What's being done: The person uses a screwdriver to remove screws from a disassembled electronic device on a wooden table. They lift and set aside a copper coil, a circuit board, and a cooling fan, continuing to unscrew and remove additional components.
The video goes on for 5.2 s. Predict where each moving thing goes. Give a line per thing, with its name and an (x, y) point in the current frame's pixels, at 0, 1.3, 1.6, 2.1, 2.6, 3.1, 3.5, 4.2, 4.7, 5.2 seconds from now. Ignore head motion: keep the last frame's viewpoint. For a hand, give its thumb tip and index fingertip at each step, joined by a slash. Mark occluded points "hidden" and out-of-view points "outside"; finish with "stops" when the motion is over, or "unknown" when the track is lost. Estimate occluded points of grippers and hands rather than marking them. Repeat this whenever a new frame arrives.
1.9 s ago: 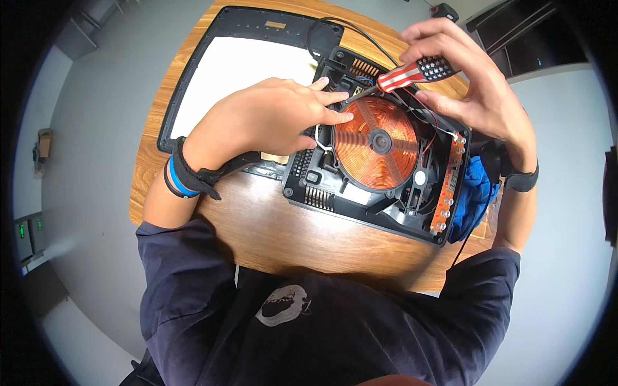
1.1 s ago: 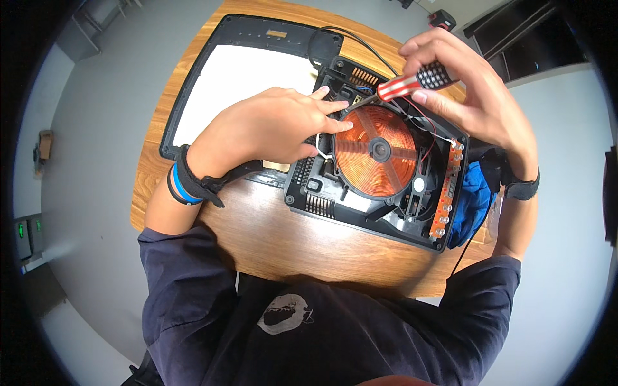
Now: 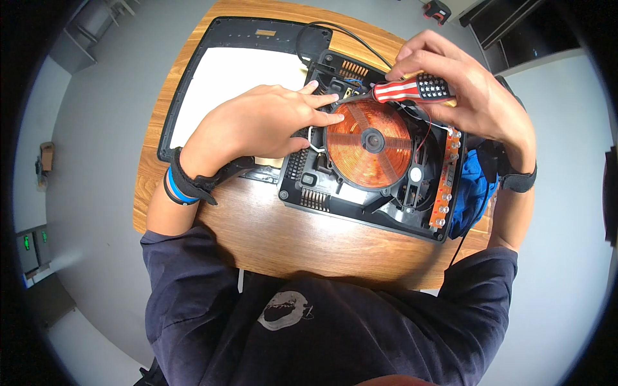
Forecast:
stars-and-stripes screwdriver: (401, 91) (424, 145) stops
left hand: (297, 141)/(336, 120) (326, 102)/(326, 99) (321, 103)/(320, 96) (329, 101)/(331, 94) (332, 100)/(330, 93) (323, 102)/(325, 97) (330, 102)/(332, 94) (333, 103)/(330, 96) (327, 102)/(328, 94) (323, 103)/(329, 94)
right hand: (413, 100)/(397, 68) (434, 161)/(431, 131) stops

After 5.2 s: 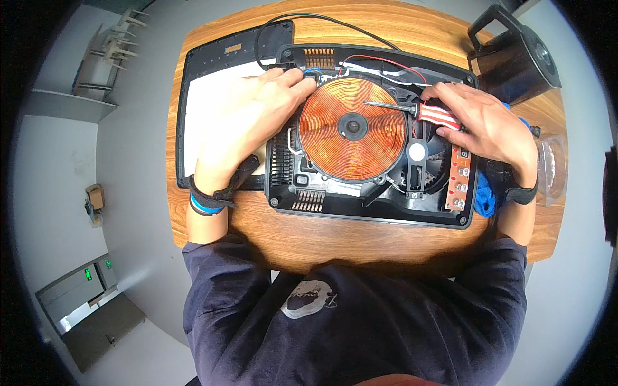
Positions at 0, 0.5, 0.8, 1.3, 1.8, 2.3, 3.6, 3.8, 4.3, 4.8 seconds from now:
stars-and-stripes screwdriver: (428, 113) (428, 113) (425, 112) (423, 110) (423, 110) (410, 83) (351, 68) (351, 69) (308, 58) (299, 57)
left hand: (297, 100)/(301, 89) (300, 101)/(299, 93) (300, 97)/(302, 90) (287, 100)/(306, 78) (289, 101)/(300, 78) (294, 135)/(306, 101) (290, 122)/(310, 105) (290, 123)/(311, 106) (291, 123)/(309, 104) (292, 124)/(305, 106)
right hand: (445, 131)/(431, 95) (445, 131)/(431, 95) (443, 129)/(429, 94) (442, 128)/(430, 95) (439, 127)/(431, 97) (434, 97)/(437, 73) (363, 70)/(360, 49) (363, 71)/(360, 50) (303, 43)/(330, 13) (310, 57)/(298, 13)

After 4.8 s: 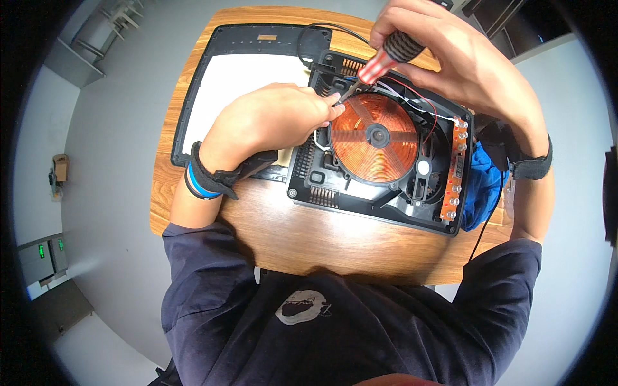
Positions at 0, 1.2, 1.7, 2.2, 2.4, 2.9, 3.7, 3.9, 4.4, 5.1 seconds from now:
stars-and-stripes screwdriver: (379, 65) (390, 75) (378, 78) (374, 70) (373, 70) (394, 81) (423, 137) stops
left hand: (317, 123)/(330, 110) (318, 123)/(333, 112) (318, 124)/(333, 110) (320, 122)/(335, 109) (328, 123)/(331, 110) (318, 124)/(331, 111) (328, 102)/(329, 99) (333, 102)/(332, 98) (333, 100)/(334, 96) (323, 95)/(339, 93)
right hand: (392, 68)/(389, 31) (406, 76)/(397, 55) (375, 75)/(379, 42) (401, 88)/(378, 69) (395, 69)/(383, 31) (419, 92)/(399, 64) (444, 160)/(437, 131) stops

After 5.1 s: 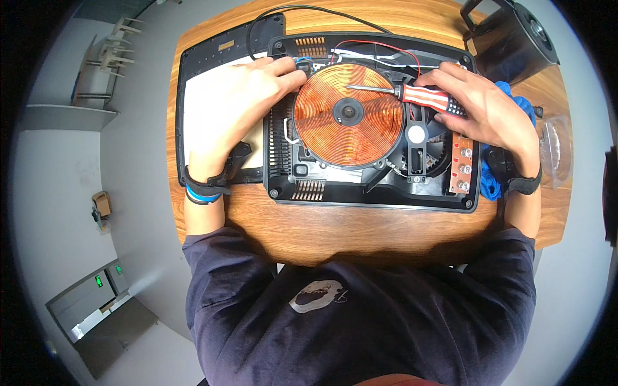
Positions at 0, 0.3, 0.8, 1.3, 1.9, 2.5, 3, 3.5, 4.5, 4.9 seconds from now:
stars-and-stripes screwdriver: (410, 95) (410, 94) (410, 94) (410, 94) (410, 94) (410, 94) (413, 92) (434, 97) stops
clear plastic tray: (555, 152) (555, 152) (555, 152) (555, 152) (555, 152) (555, 152) (555, 152) (555, 152) (543, 150) (530, 135)
left hand: (281, 86)/(298, 77) (281, 88)/(292, 81) (284, 87)/(291, 82) (293, 88)/(293, 81) (294, 92)/(296, 80) (301, 89)/(292, 81) (338, 132)/(347, 122) (356, 140)/(360, 123) (326, 156)/(348, 121) (325, 155)/(347, 122)

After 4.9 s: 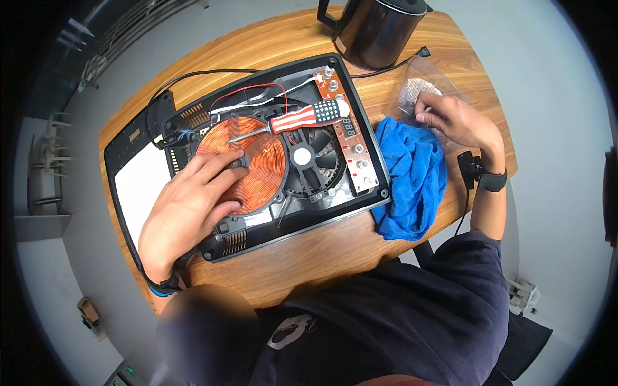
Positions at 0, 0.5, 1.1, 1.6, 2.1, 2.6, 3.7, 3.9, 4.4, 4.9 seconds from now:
stars-and-stripes screwdriver: (292, 121) (292, 121) (292, 121) (292, 121) (292, 121) (272, 128) (297, 101) stops
round copper coil: (241, 164) (241, 164) (241, 164) (241, 164) (241, 164) (241, 164) (239, 163) (239, 164) (226, 167) (200, 154)
blue cloth: (410, 179) (410, 179) (439, 216) (478, 179) (473, 170) stops
clear plastic tray: (425, 96) (426, 102) (426, 102) (426, 102) (418, 108) (405, 83) hidden hidden hidden hidden
left hand: (234, 208)/(241, 173) (232, 210)/(240, 173) (229, 211)/(241, 173) (230, 209)/(241, 172) (227, 211)/(236, 173) (209, 206)/(209, 166) (207, 211)/(191, 158) (203, 217)/(191, 151) (195, 221)/(165, 198) (180, 207)/(147, 192)
right hand: (420, 115)/(425, 114) (411, 115)/(412, 102) (448, 208)/(438, 194) (493, 144)/(487, 138) (422, 134)/(419, 114) (339, 127)/(315, 97) (352, 100)/(338, 76) (346, 103)/(335, 77) (339, 104)/(333, 80) (338, 104)/(333, 80)

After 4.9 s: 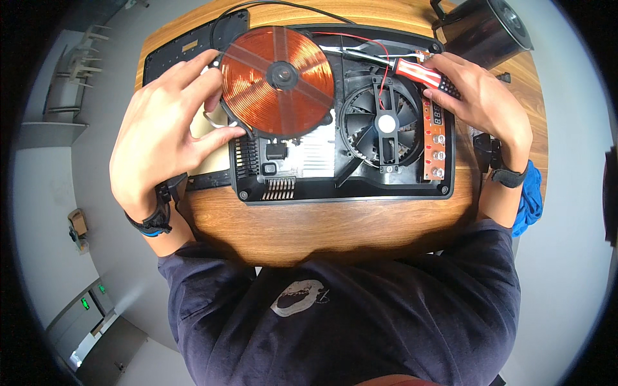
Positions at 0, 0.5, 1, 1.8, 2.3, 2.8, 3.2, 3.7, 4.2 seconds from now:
stars-and-stripes screwdriver: (406, 69) (408, 69) (412, 69) (382, 97) (342, 121) (343, 121) (344, 121) (341, 127) (340, 124)
round copper coil: (279, 79) (276, 58) (289, 55) (295, 64) stops
left hand: (229, 132)/(196, 103) (230, 107)/(214, 77) (241, 98)/(235, 72) (217, 182)/(256, 134) (235, 177)/(269, 141) (238, 182)/(266, 135) (272, 182)/(282, 148) stops
right hand: (430, 89)/(430, 65) (431, 90)/(430, 61) (436, 90)/(436, 67) (417, 111)/(408, 72) (375, 134)/(359, 94) (376, 132)/(362, 95) (378, 134)/(364, 97) (376, 140)/(359, 100) (373, 134)/(355, 97)

